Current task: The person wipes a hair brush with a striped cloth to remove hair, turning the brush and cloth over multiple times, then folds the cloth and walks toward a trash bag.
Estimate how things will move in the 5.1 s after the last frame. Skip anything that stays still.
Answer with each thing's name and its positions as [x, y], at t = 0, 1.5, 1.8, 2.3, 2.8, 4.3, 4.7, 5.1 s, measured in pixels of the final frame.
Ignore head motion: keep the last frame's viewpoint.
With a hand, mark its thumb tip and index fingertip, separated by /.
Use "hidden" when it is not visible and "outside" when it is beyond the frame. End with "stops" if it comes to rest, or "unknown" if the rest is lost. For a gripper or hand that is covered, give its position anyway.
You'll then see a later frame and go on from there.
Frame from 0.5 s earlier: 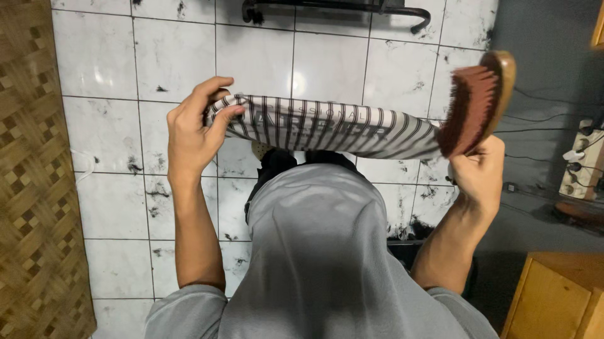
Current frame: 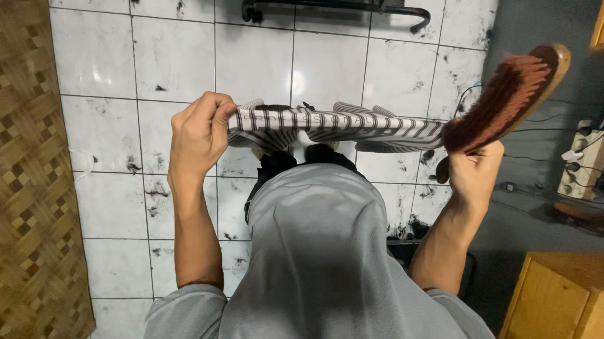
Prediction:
striped barber cloth: [332, 126] [318, 129] [323, 69] [308, 118] [315, 162] [172, 180] [122, 182] [130, 185]
wooden brush with reddish bristles: [505, 102] [389, 107] [473, 26] [373, 149] [435, 153] [294, 12] [212, 11] outside
left hand: [233, 100]/[230, 105] [255, 116]/[249, 100] [198, 30]/[211, 1] [250, 167]/[255, 161] [230, 172]/[234, 160] [62, 250]/[58, 246] [44, 273]/[38, 268] [65, 260]/[49, 260]
right hand: [451, 128]/[449, 137] [402, 142]/[403, 124] [460, 60]/[469, 58] [385, 173]/[383, 161] [405, 186]/[417, 148] [276, 81]/[285, 78] [221, 82]/[210, 81] [214, 87]/[212, 83]

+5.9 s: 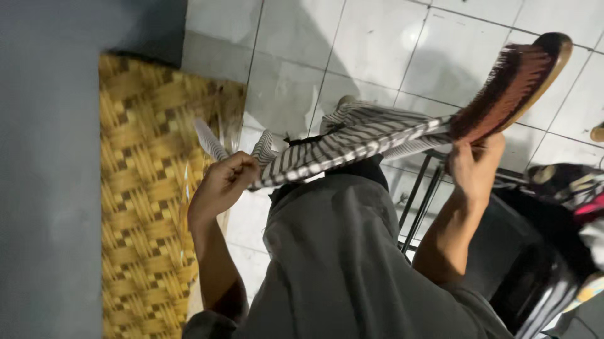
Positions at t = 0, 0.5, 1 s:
striped barber cloth: [347, 141] [386, 114] [359, 100]
wooden brush with reddish bristles: [510, 90] [588, 34] [503, 24]
left hand: [252, 175]/[254, 169] [288, 154]/[290, 144] [271, 80]/[278, 80]
right hand: [459, 129]/[457, 128] [496, 90]/[497, 85] [439, 93]/[454, 78]

